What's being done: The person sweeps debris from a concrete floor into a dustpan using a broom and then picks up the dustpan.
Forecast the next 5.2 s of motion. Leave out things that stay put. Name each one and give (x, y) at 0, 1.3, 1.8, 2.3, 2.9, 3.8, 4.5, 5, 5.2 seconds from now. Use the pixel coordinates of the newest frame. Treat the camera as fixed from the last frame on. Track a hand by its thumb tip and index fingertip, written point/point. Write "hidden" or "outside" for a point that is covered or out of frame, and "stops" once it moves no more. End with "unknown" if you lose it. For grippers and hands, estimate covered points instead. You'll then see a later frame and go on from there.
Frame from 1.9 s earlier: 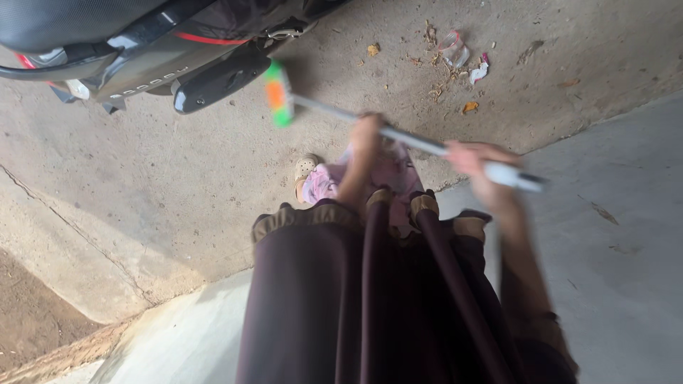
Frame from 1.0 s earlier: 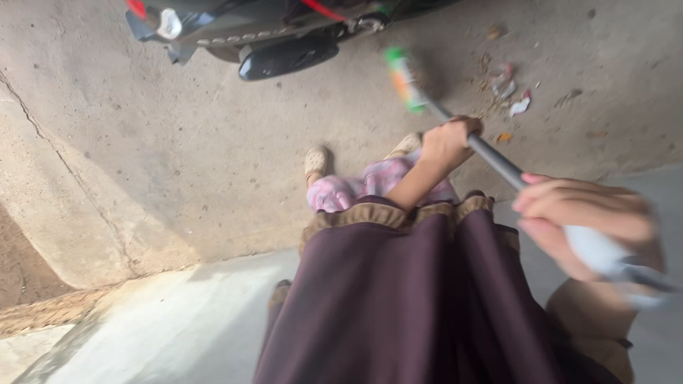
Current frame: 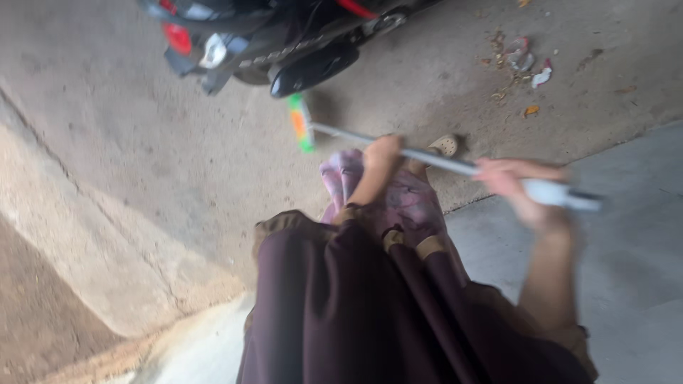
broom with green and orange head: (400, 150) (635, 24) (669, 21) outside outside (618, 91) outside outside (646, 213)
left hand: (402, 147)/(401, 147) (584, 54)/(584, 57) (616, 32)/(608, 34) (658, 33)/(642, 31) (647, 40)/(637, 39) (563, 102)/(564, 104) (633, 105)/(636, 107) outside (598, 224)/(597, 216)
right hand: (502, 174)/(490, 172) outside outside outside outside outside outside outside outside

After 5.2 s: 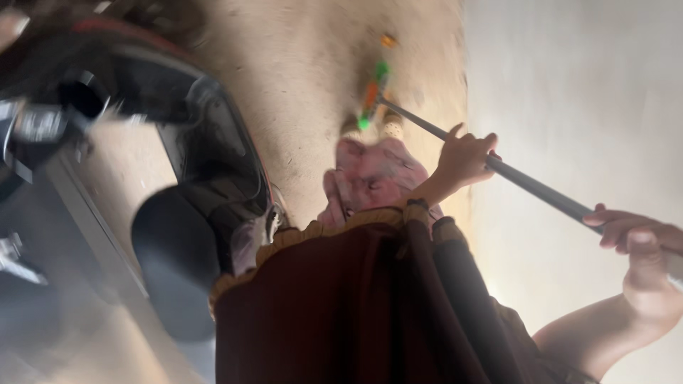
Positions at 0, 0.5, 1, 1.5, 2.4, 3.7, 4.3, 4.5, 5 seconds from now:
broom with green and orange head: (486, 160) (446, 185) (486, 236) (506, 227) (493, 46) outside outside outside outside
left hand: (497, 157)/(489, 149) (437, 190)/(431, 189) (466, 238)/(462, 233) (470, 225)/(466, 226) (467, 84)/(460, 82) outside outside outside outside
right hand: (637, 241)/(614, 246) (519, 268)/(507, 271) (522, 317)/(517, 323) (626, 353)/(600, 341) (580, 69)/(574, 87) outside outside outside outside

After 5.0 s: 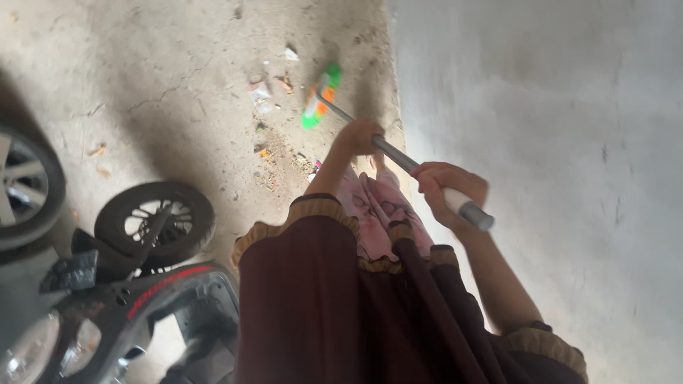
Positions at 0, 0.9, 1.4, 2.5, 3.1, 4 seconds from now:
broom with green and orange head: (377, 141) (318, 232) (283, 198) (249, 293) (208, 235) (131, 195)
pile of dry leaves and wrappers: (273, 128) (273, 128) (219, 210) (255, 71) stops
left hand: (383, 143)/(382, 138) (323, 216)/(324, 215) (297, 154)/(297, 152) (265, 265)/(266, 263) (240, 195)/(242, 196) (180, 154)/(182, 146)
right hand: (424, 176)/(425, 187) (312, 220)/(315, 222) (301, 240)/(290, 241) (228, 299)/(229, 301) (165, 262)/(171, 264) (17, 229)/(41, 231)

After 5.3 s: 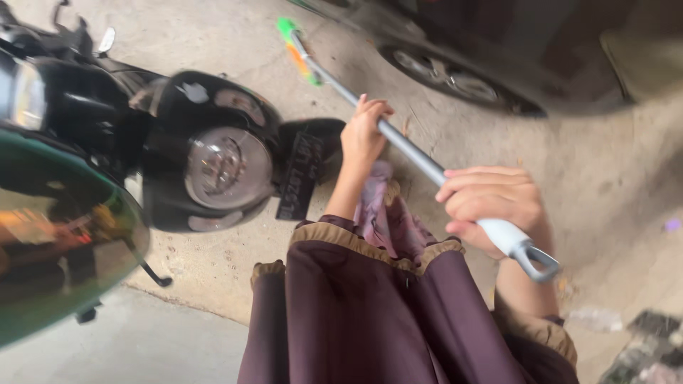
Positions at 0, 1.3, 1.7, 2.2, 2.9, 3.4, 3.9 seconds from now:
broom with green and orange head: (380, 125) (357, 78) (415, 136) (415, 169) (468, 214) (380, 139) (419, 203)
left hand: (382, 122)/(387, 112) (351, 79)/(359, 77) (415, 144)/(419, 147) (393, 156)/(395, 154) (445, 204)/(447, 203) (363, 141)/(375, 139) (409, 203)/(412, 201)
right hand: (438, 233)/(456, 220) (396, 143)/(403, 137) (475, 220)/(480, 222) (479, 241)/(483, 231) (560, 318)/(570, 306) (397, 219)/(403, 217) (454, 293)/(450, 296)

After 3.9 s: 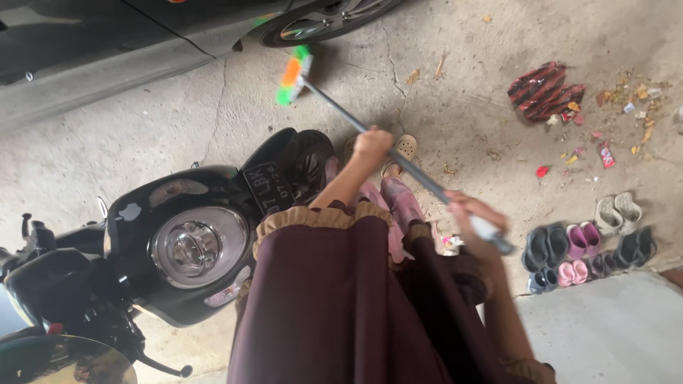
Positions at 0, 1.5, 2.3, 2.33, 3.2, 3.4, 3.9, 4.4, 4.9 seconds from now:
broom with green and orange head: (379, 143) (564, 137) (564, 60) (567, 52) (670, 33) outside outside outside outside
left hand: (384, 146)/(386, 142) (532, 146)/(533, 146) (520, 71)/(518, 74) (522, 68)/(520, 71) (591, 78)/(588, 78) (636, 78)/(634, 81) outside outside outside
right hand: (454, 204)/(452, 209) (665, 218)/(677, 218) outside outside outside outside outside outside outside

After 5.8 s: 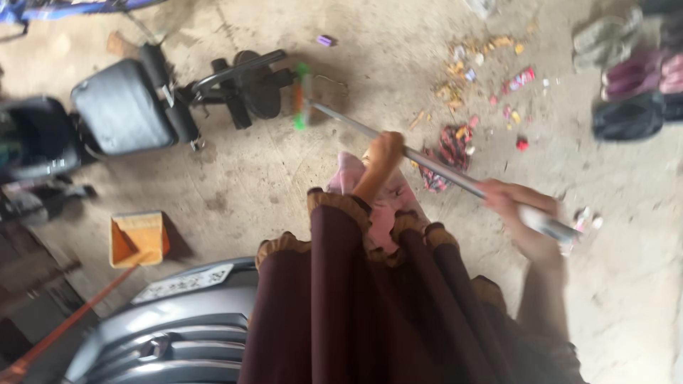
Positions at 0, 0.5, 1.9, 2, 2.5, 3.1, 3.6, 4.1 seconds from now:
broom with green and orange head: (406, 151) (512, 170) (543, 50) (572, 68) outside outside outside outside
translucent white plastic bag: (480, 6) hidden (495, 27) (517, 73) (510, 158) stops
left hand: (404, 140)/(402, 140) (504, 186)/(500, 186) (503, 83)/(493, 82) (514, 115)/(515, 111) outside (603, 37)/(592, 45) (606, 102)/(593, 104) (608, 92)/(597, 85)
right hand: (492, 195)/(486, 193) (566, 264)/(566, 266) (632, 79)/(616, 85) outside/(667, 72) outside outside outside outside

